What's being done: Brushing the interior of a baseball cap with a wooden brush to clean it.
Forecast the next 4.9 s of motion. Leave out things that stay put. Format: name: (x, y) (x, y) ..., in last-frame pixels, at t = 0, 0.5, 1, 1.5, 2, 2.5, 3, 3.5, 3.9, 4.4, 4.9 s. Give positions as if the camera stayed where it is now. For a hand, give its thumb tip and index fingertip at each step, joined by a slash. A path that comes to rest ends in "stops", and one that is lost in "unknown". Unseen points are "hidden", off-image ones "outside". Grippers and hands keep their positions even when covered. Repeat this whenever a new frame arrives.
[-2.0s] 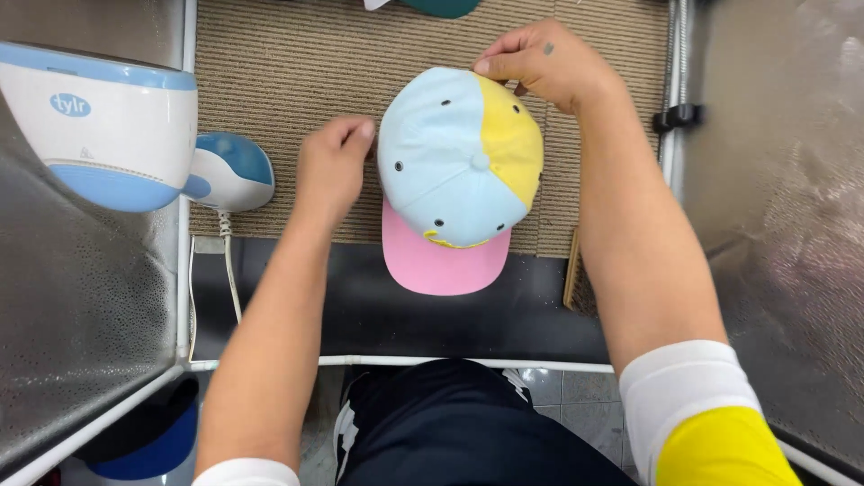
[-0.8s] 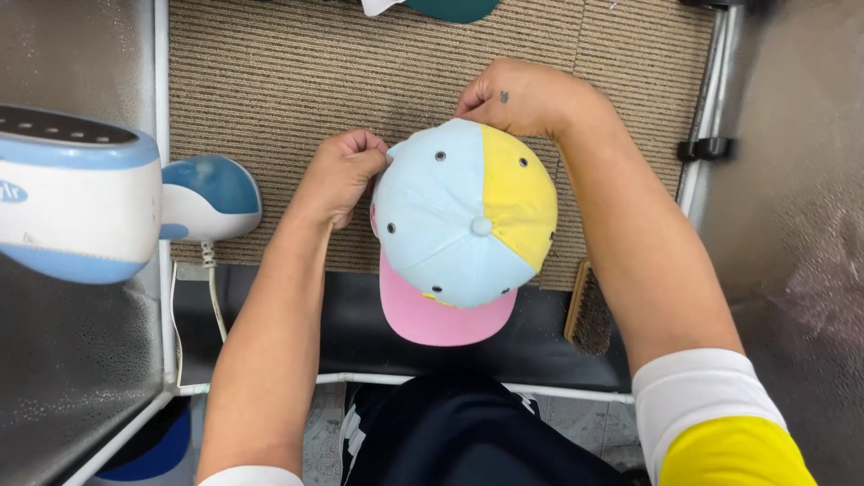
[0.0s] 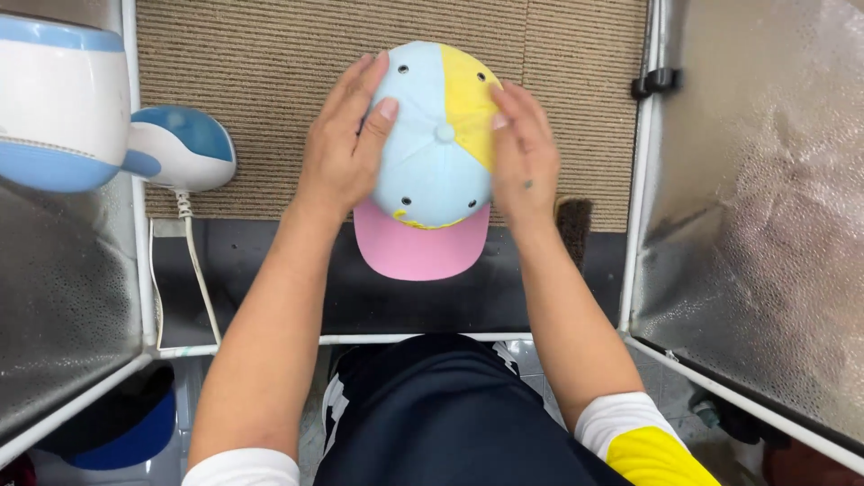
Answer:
light blue and yellow baseball cap with pink brim: (431, 157) (432, 177) (426, 165) (423, 162) (422, 165) (421, 166) (425, 167) stops
wooden bristle brush: (572, 235) (572, 235) (603, 195) (470, 149) (426, 113) (441, 44) (495, 66) (517, 107) (567, 157) (546, 171) (493, 150)
left hand: (387, 105)/(381, 57) (402, 167)/(382, 125) (470, 220)/(462, 177) (468, 220)/(461, 181) stops
right hand: (500, 118)/(493, 91) (534, 152)/(552, 125) (637, 179)/(656, 174) (488, 191)/(473, 133) (444, 143)/(426, 108) (455, 70)/(453, 34) (498, 60)/(494, 31) (511, 128)/(521, 86) (546, 182)/(564, 142) (544, 176)/(556, 149) (485, 185)/(506, 137)

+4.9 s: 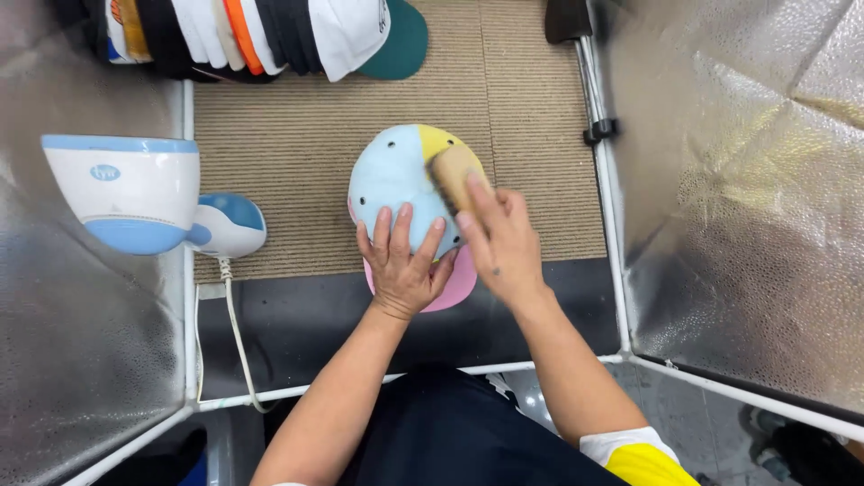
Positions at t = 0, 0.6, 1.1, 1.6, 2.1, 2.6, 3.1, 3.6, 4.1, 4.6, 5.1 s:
wooden bristle brush: (462, 188) (490, 182) (433, 169) (499, 164) (467, 194) (515, 200) (395, 199) (375, 181) (428, 140) (404, 159) (336, 209)
left hand: (455, 252)/(443, 221) (453, 252)/(444, 219) (444, 264)/(443, 228) (448, 262)/(446, 228) (438, 267)/(412, 230) (385, 265)/(346, 242) (415, 221)/(384, 164) (387, 204)/(359, 155) (433, 161)/(449, 140) (407, 189)/(422, 159) (343, 213)/(331, 201)
right hand: (463, 218)/(475, 180) (486, 162)/(486, 155) (443, 208)/(431, 171) (504, 166)/(516, 137) (472, 229)/(484, 190) (485, 220)/(534, 191) (449, 233)/(468, 183) (431, 232)/(448, 194) (420, 238)/(430, 213) stops

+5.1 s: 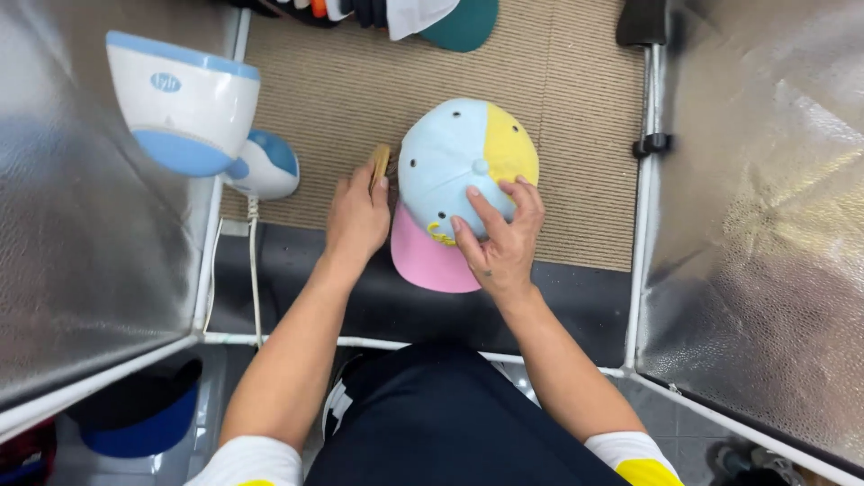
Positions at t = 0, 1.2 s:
wooden bristle brush: (377, 173) (460, 107)
left hand: (384, 178)/(372, 164) (461, 139)/(479, 114)

